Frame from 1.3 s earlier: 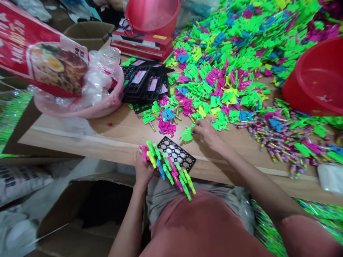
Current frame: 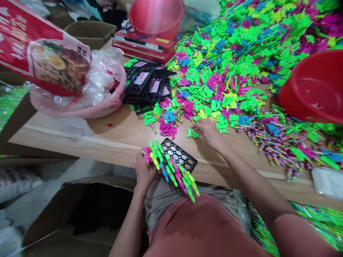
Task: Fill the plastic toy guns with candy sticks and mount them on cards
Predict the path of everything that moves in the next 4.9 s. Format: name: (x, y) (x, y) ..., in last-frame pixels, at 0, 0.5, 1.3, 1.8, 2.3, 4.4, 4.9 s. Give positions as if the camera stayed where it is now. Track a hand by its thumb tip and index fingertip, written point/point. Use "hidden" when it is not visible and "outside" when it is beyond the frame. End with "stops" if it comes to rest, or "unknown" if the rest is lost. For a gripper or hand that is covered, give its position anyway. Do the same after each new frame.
green toy gun: (192, 133) (179, 139) hidden hidden hidden hidden hidden
green toy gun: (222, 127) (222, 127) (222, 127) (188, 141) (177, 148) hidden hidden
right hand: (191, 131)/(189, 133) (178, 147)/(180, 144) (188, 135)/(184, 134) (193, 142)/(192, 140) (173, 156)/(171, 157) (178, 158)/(178, 160) (193, 128)/(186, 130)

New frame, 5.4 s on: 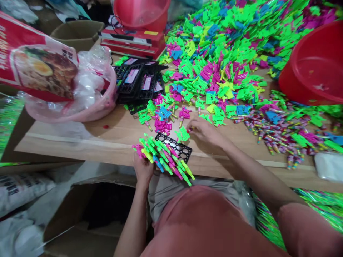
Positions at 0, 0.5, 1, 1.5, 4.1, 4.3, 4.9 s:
black holder card with toy guns: (165, 157) (164, 157) (165, 156) (166, 155) hidden (167, 164) (168, 162)
green toy gun: (182, 134) (185, 144) hidden hidden hidden hidden hidden
yellow toy gun: (203, 128) (203, 128) (203, 128) (203, 128) (159, 132) (154, 141) hidden
pink toy gun: (184, 114) (184, 114) (184, 114) (184, 114) (184, 114) (184, 114) (179, 122)
right hand: (189, 132)/(187, 133) (180, 155)/(182, 156) (186, 140)/(182, 140) (196, 111)/(199, 108) (158, 141)/(156, 140) (157, 142)/(155, 144) (186, 131)/(185, 126)

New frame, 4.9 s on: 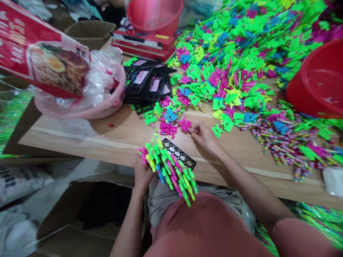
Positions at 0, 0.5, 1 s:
pink toy gun: (185, 126) (168, 134) (169, 147)
right hand: (192, 135)/(191, 130) (167, 149)/(167, 146) (167, 147)/(169, 151)

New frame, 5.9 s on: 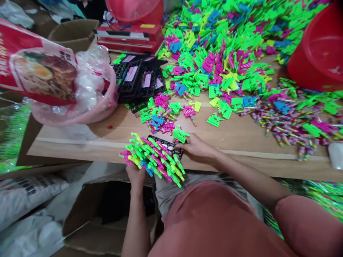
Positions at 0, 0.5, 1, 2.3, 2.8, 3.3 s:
black holder card with toy guns: (155, 157) (155, 158) (155, 157) hidden hidden (165, 169)
green toy gun: (180, 134) (173, 151) hidden hidden hidden hidden
pink toy gun: (189, 111) (189, 111) (189, 111) hidden hidden (188, 173)
green toy gun: (175, 107) (175, 107) (175, 107) (175, 107) (162, 128) (155, 134)
right hand: (176, 146)/(175, 146) (175, 157)/(172, 157) (192, 121)/(192, 118) (171, 124)/(167, 122) (168, 139)/(169, 136) (159, 140)/(155, 142)

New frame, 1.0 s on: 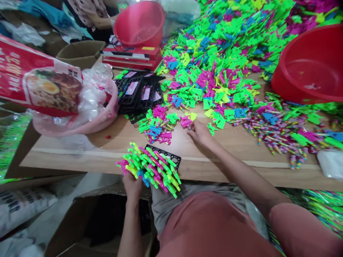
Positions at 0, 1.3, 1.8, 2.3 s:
black holder card with toy guns: (153, 168) hidden hidden (163, 180)
pink toy gun: (186, 122) hidden hidden (185, 184)
green toy gun: (173, 118) (173, 118) (160, 138) (153, 144)
right hand: (189, 132)/(189, 128) (168, 135)/(165, 132) (166, 149)/(166, 146) (157, 150)/(153, 152)

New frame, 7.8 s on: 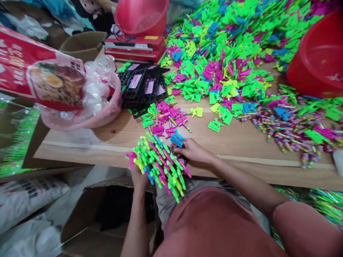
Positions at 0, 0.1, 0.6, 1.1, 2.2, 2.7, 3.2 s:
black holder card with toy guns: (160, 163) (159, 163) (160, 163) (160, 164) (165, 165) (167, 166) (162, 164)
blue toy gun: (177, 139) (176, 140) (174, 150) stops
pink toy gun: (181, 119) (181, 119) (181, 119) (178, 138) (170, 163) hidden hidden
left hand: (148, 161)/(145, 154) (148, 161)/(145, 155) (149, 162)/(146, 158) stops
right hand: (174, 150)/(173, 151) (174, 151)/(173, 152) (181, 132)/(180, 130) (186, 146)/(189, 144) (181, 160)/(179, 163) (150, 110)/(144, 113) (179, 131)/(176, 131)

